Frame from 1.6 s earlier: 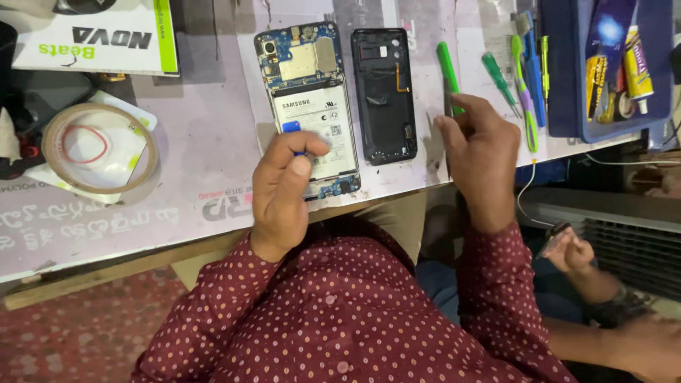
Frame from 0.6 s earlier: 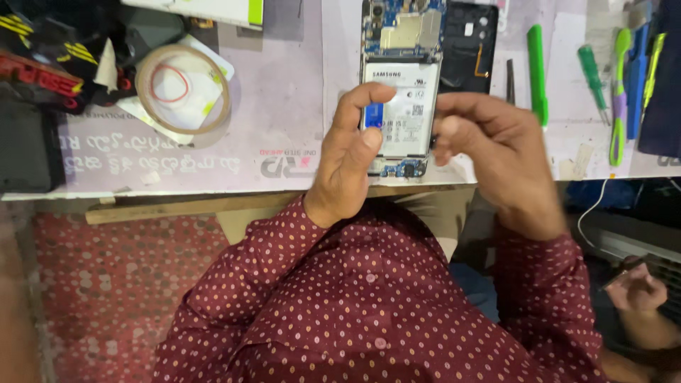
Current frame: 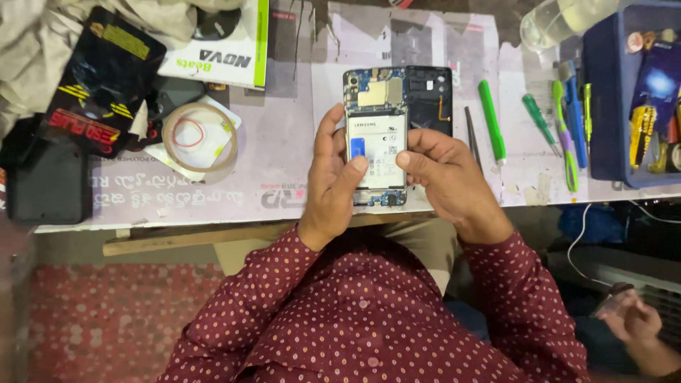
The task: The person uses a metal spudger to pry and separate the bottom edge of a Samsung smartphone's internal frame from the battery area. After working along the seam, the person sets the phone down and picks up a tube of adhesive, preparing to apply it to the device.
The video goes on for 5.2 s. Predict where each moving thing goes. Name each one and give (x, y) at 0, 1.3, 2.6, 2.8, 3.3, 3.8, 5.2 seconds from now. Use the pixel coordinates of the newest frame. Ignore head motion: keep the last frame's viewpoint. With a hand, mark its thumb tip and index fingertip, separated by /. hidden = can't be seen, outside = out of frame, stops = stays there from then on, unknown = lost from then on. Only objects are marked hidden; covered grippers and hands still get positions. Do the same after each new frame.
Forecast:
opened Samsung smartphone body: (376, 137) (373, 152) (361, 147) stops
yellow and white adhesive tube: outside outside outside outside outside (676, 110) outside
left hand: (361, 159)/(342, 104) (352, 154)/(396, 125) (342, 144)/(350, 133) (342, 143)/(341, 137) (344, 141)/(323, 121) (356, 122)/(365, 118) (316, 161)/(306, 145)
right hand: (401, 156)/(391, 147) (467, 190)/(461, 164) (468, 234)/(473, 204) (470, 236)/(478, 206) (678, 178)/outside outside outside

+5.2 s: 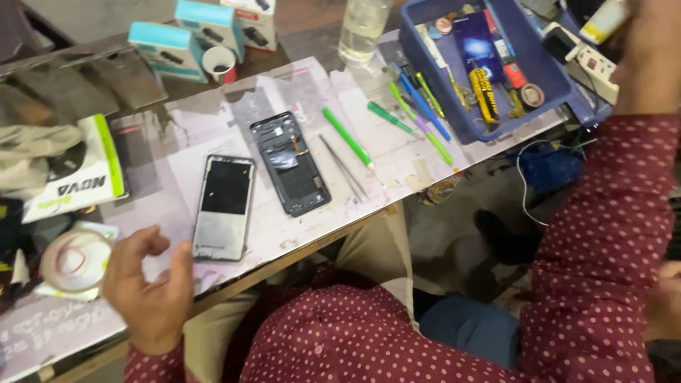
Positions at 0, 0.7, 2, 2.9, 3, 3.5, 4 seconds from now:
opened Samsung smartphone body: (223, 209) (223, 209) (219, 218) (219, 224) (222, 222) (217, 215) (219, 216)
yellow and white adhesive tube: (606, 18) (478, 117) (337, 164) (322, 163) (349, 142) (388, 143) (377, 157)
left hand: (181, 245)/(158, 237) (222, 243)/(199, 230) (244, 252)/(201, 220) (249, 257)/(199, 221) (247, 256)/(200, 221) (240, 254)/(202, 215) (242, 257)/(205, 216)
right hand: outside (480, 117)/(455, 120) (306, 205)/(329, 162) (297, 165)/(290, 188) (318, 149)/(307, 168) (341, 161)/(338, 172) (327, 173)/(326, 177)

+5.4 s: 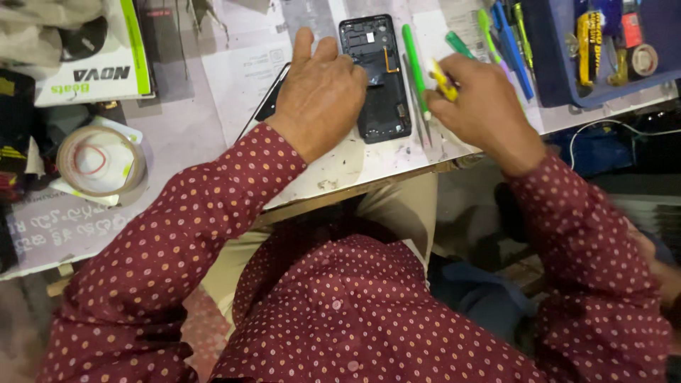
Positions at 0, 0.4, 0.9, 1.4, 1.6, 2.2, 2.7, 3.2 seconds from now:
yellow and white adhesive tube: (444, 82) (450, 51) outside outside (478, 187) (396, 33) (423, 94) (426, 130)
left hand: (352, 93)/(349, 90) (370, 97)/(365, 70) unknown
right hand: (423, 92)/(437, 70) (433, 68)/(448, 41) (443, 8)/outside (593, 24)/outside (526, 157)/(487, 135) (371, 44)/(387, 34) (421, 81)/(404, 82) (447, 123)/(414, 108)

